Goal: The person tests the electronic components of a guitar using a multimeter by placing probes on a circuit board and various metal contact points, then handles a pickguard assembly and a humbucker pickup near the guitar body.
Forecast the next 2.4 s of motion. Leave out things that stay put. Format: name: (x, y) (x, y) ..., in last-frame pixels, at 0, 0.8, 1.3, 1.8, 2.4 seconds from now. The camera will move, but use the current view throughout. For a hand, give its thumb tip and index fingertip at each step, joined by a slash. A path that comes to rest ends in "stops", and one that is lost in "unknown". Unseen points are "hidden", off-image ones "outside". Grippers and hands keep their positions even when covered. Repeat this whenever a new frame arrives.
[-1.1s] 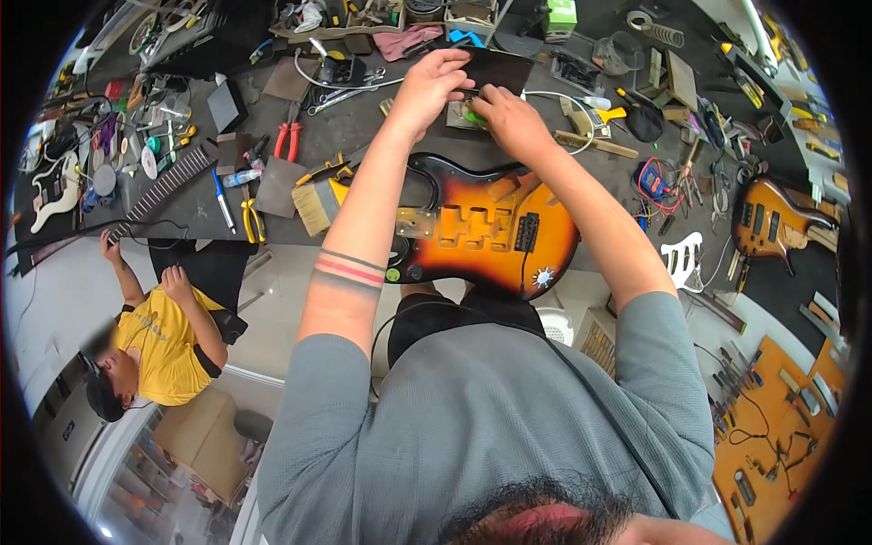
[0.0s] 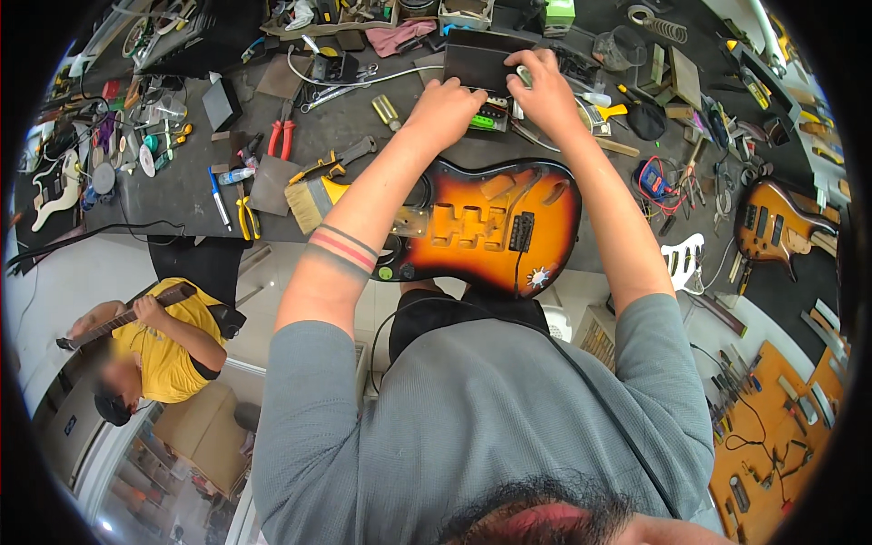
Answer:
black hinged tool case: (478, 84) (475, 89) (478, 91) (470, 109) (457, 109)
bright green-handled screwdriver: (481, 121) (403, 92) (441, 73) (426, 101) (407, 107)
small pale green and white tool: (525, 75) (513, 84) (512, 110) (518, 125) (502, 130)
left hand: (462, 113)/(474, 105) (424, 98)/(415, 89) (460, 83)/(436, 67) (446, 98)/(421, 94) (414, 104)/(397, 104)
right hand: (514, 77)/(511, 60) (504, 83)/(505, 65) (502, 110)/(502, 102) (500, 123)/(499, 118) (488, 130)/(487, 114)

